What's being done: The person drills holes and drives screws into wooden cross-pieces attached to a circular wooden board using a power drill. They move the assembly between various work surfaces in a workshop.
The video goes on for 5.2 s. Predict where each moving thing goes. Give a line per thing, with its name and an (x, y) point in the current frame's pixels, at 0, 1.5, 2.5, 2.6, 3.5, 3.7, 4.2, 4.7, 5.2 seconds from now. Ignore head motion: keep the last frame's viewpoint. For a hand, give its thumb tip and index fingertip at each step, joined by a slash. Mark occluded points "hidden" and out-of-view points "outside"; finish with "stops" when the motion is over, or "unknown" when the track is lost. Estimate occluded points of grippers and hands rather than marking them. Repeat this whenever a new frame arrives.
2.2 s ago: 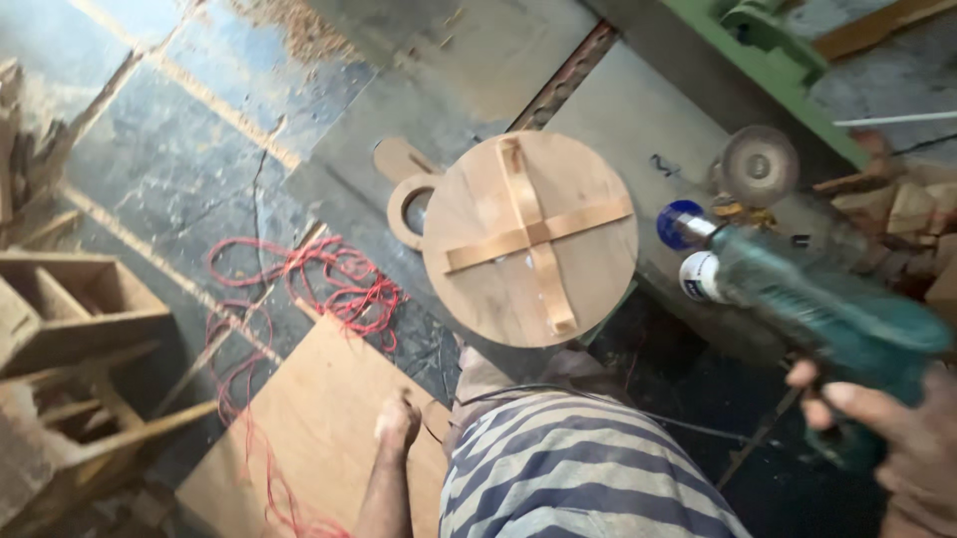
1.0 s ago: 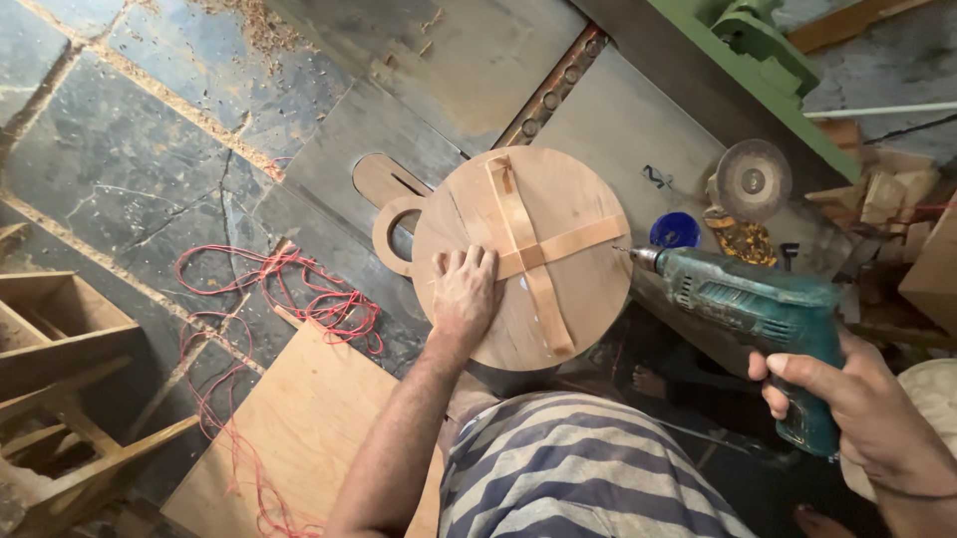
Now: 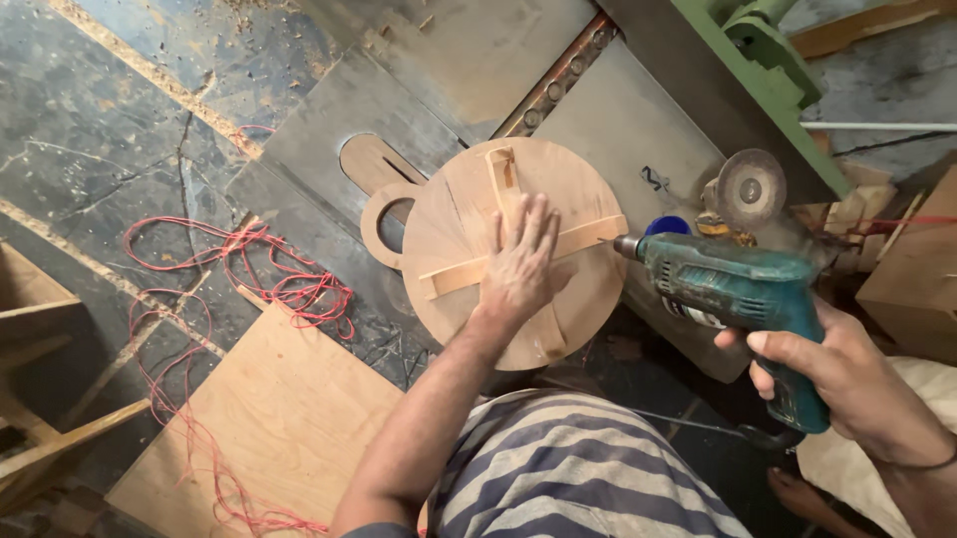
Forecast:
teal corded power drill: (725, 284) (704, 262) (696, 256) (696, 255) (702, 251) (701, 251) stops
left hand: (572, 274)/(552, 210) (570, 262)/(557, 227) (572, 261)/(557, 228) (572, 261)/(556, 229) (568, 261)/(557, 229) (568, 261)/(557, 230) (568, 262)/(556, 228) (566, 259)/(556, 227) (562, 256)/(555, 226)
right hand: (760, 341)/(739, 310) (733, 308)/(713, 291) (722, 305)/(709, 287) (718, 303)/(708, 285) (733, 299)/(731, 280) (734, 299)/(730, 278) (730, 303)/(729, 277) (722, 302)/(718, 269) (725, 301)/(719, 260)

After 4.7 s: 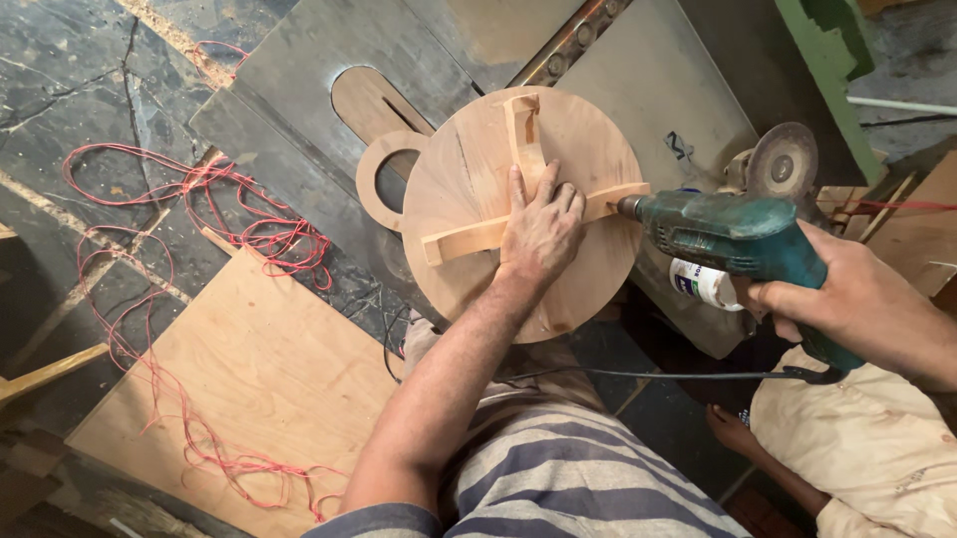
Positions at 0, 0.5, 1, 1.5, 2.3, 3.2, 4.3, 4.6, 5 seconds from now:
teal corded power drill: (728, 236) (726, 235) (723, 231) (723, 230) (720, 230) (714, 227) (862, 249) (795, 333) (759, 372)
left hand: (580, 228)/(572, 192) (576, 224)/(572, 191) (577, 227)/(573, 188) (574, 225)/(572, 189) (573, 225)/(573, 187) (571, 224)/(570, 188) (568, 226)/(560, 192) (566, 231)/(557, 173) (547, 222)/(541, 188)
right hand: (752, 296)/(750, 258) (754, 293)/(751, 247) (755, 289)/(752, 246) (756, 286)/(754, 246) (755, 285)/(747, 240) (746, 281)/(742, 243) (854, 337)/(835, 314) (814, 405)/(797, 379) (776, 431)/(763, 388)

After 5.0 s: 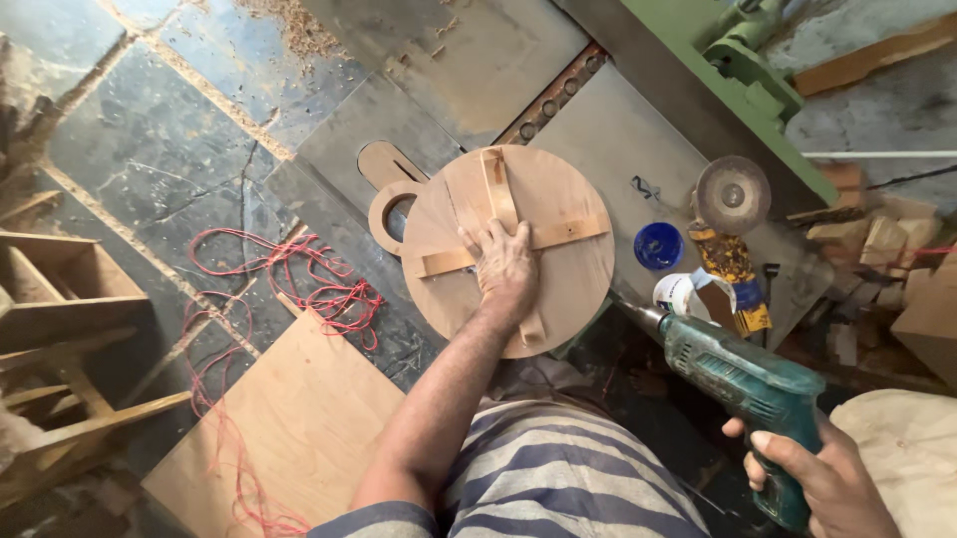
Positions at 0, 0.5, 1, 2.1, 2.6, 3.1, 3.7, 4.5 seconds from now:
teal corded power drill: (743, 381) (741, 391) (752, 389) (682, 247) (654, 229) (638, 217) (638, 222) (739, 227)
left hand: (530, 251)/(523, 224) (533, 248)/(521, 227) (532, 246)/(519, 225) (545, 250)/(538, 220) stops
right hand: (764, 439)/(755, 402) (759, 444)/(751, 409) (774, 445)/(758, 409) (701, 292)/(690, 274) (662, 265)/(663, 250) (658, 252)/(664, 239) (661, 257)/(666, 228) (784, 274)/(765, 251)

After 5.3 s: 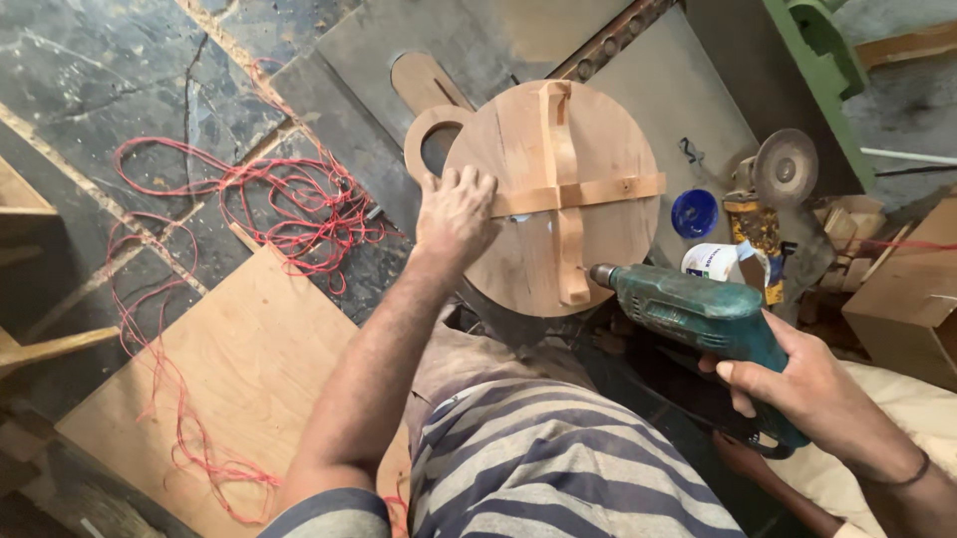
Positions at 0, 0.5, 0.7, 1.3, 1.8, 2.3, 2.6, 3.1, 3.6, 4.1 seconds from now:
teal corded power drill: (700, 314) (680, 301) (678, 298) (682, 289) (682, 283) (673, 256) (676, 246) (680, 240) stops
left hand: (496, 229)/(487, 188) (476, 225)/(471, 190) (478, 223)/(471, 190) (477, 224)/(473, 189) (528, 285)/(519, 238) (592, 282)/(542, 253) (591, 279)/(545, 247) (594, 279)/(545, 246) stops
right hand: (722, 363)/(721, 350) (699, 349)/(704, 332) (701, 348)/(703, 329) (708, 343)/(709, 307) (716, 335)/(710, 282) (724, 308)/(718, 278) (728, 296)/(716, 260) (734, 289)/(728, 255) (732, 289)/(713, 245) (733, 288)/(715, 247)

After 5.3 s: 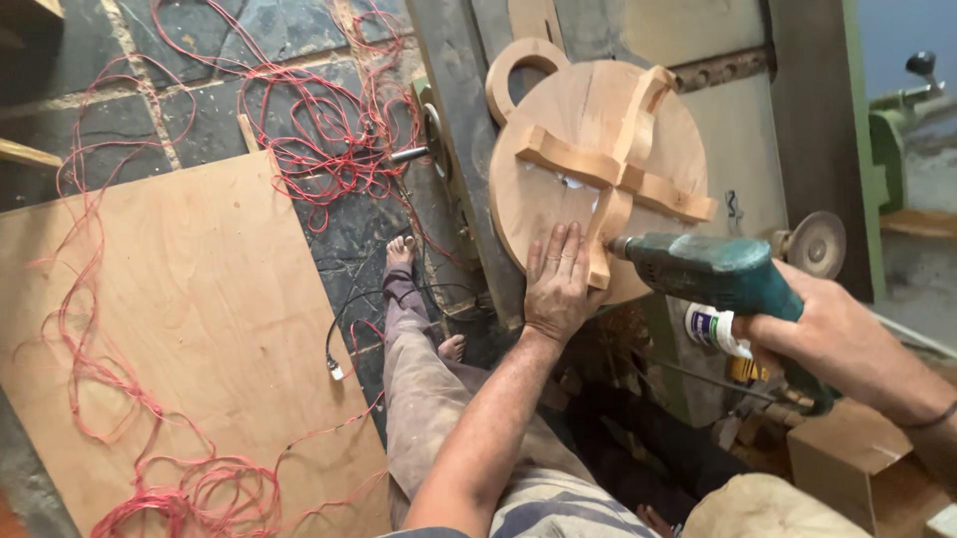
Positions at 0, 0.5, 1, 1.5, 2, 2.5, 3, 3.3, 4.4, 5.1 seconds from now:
teal corded power drill: (709, 272) (772, 267) (738, 219) (707, 170) (704, 161) (696, 169) (693, 164) (692, 164) (679, 168) (690, 170)
left hand: (607, 280)/(581, 235) (604, 288)/(578, 232) (559, 225)/(522, 166) (556, 183)/(560, 140) stops
right hand: (743, 327)/(739, 297) (802, 325)/(796, 308) (773, 276)/(767, 265) (735, 224)/(729, 216) (729, 211)/(726, 207) (726, 224)/(721, 199) (731, 221)/(720, 192) (726, 220)/(721, 190) (711, 216)/(706, 185) (722, 217)/(727, 221)

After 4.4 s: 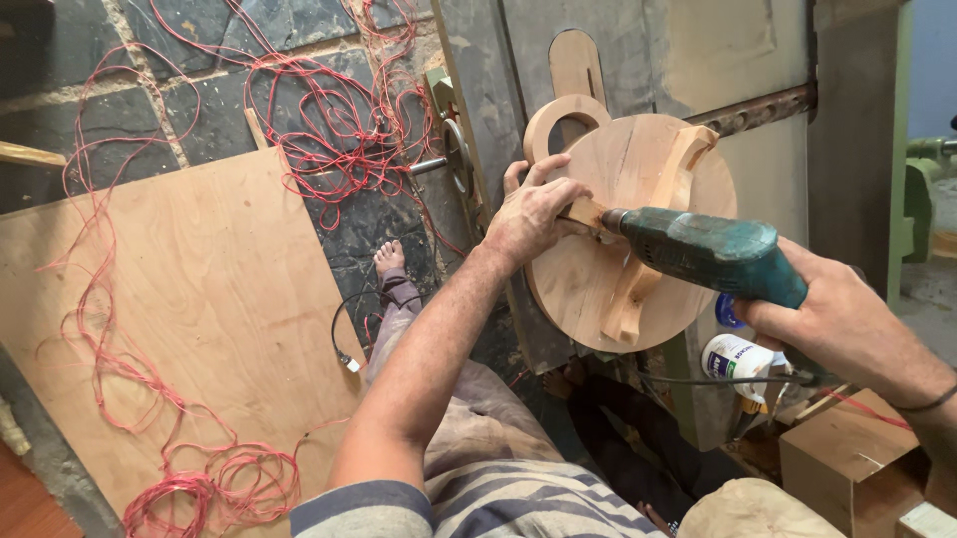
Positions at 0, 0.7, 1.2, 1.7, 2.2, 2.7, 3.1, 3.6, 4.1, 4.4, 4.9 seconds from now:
teal corded power drill: (710, 253) (723, 262) (845, 304) (839, 237) (840, 228) (834, 219) (831, 216) (831, 214) (825, 213) (822, 214) (817, 211)
left hand: (579, 237)/(586, 197) (576, 233)/(589, 197) (577, 239)/(592, 193) (667, 281)/(676, 226) (663, 283)/(673, 226) (662, 280)/(678, 227) (665, 274)/(682, 225) stops
right hand: (739, 310)/(735, 271) (752, 319)/(755, 316) (857, 361)/(839, 353) (853, 289)/(839, 279) (847, 281)/(839, 274) (841, 272)/(839, 261) (850, 271)/(846, 231) (843, 266)/(844, 230) (840, 264)/(844, 233) (838, 266)/(841, 233) (835, 265)/(833, 226)

